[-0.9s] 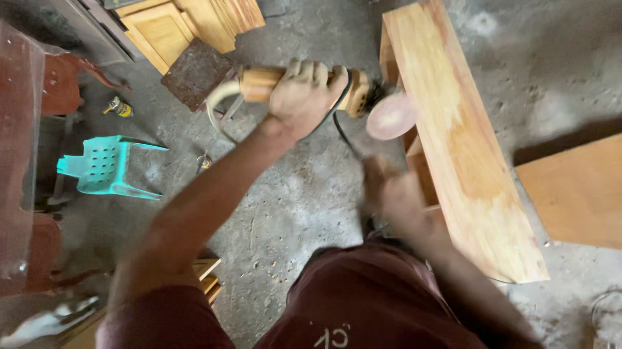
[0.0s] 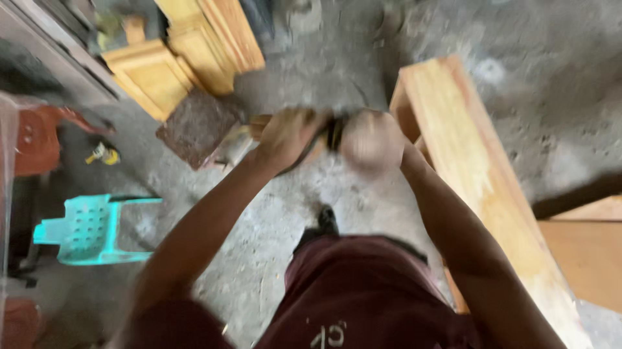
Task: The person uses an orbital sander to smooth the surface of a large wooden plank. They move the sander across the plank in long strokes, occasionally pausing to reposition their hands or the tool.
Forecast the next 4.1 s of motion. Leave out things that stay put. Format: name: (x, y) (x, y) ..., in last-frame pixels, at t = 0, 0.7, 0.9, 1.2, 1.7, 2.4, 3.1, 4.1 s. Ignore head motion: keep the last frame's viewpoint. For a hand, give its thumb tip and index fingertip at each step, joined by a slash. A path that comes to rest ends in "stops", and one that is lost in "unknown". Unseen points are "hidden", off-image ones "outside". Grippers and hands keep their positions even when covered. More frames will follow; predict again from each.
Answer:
orange handheld disc sander with black cord: (313, 134) (314, 97) (277, 83) (301, 124) (311, 125) (320, 159) (287, 175) (288, 194)
left hand: (319, 134)/(327, 110) (316, 106)/(306, 79) (270, 78)/(264, 75) (295, 122)/(296, 104) (307, 121)/(309, 106) (324, 152)/(332, 129) (305, 184)/(286, 183) (301, 200)/(291, 200)
right hand: (349, 139)/(354, 135) (355, 130)/(364, 130) (356, 141)/(361, 141) (350, 73)/(349, 64) (351, 81)/(358, 80) (339, 137)/(333, 133) unknown

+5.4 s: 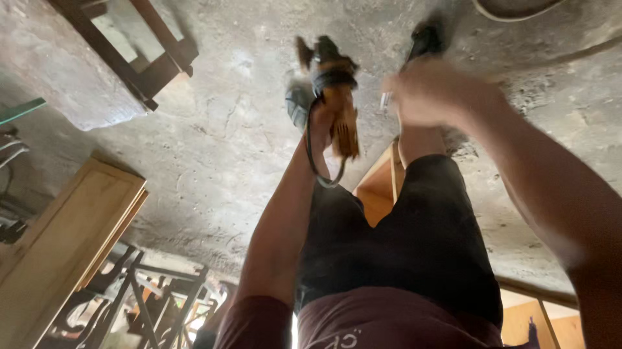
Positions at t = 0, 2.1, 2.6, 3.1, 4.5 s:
orange handheld disc sander with black cord: (334, 85) (348, 64) (349, 82) (403, 156) (345, 269)
left hand: (345, 90)/(344, 88) (369, 77)/(366, 74) (367, 105)/(366, 94) (414, 181)/(415, 170) (340, 289)/(351, 267)
right hand: (402, 104)/(402, 93) outside (441, 37)/(465, 36) (565, 181)/(580, 178) (332, 346)/(354, 320)

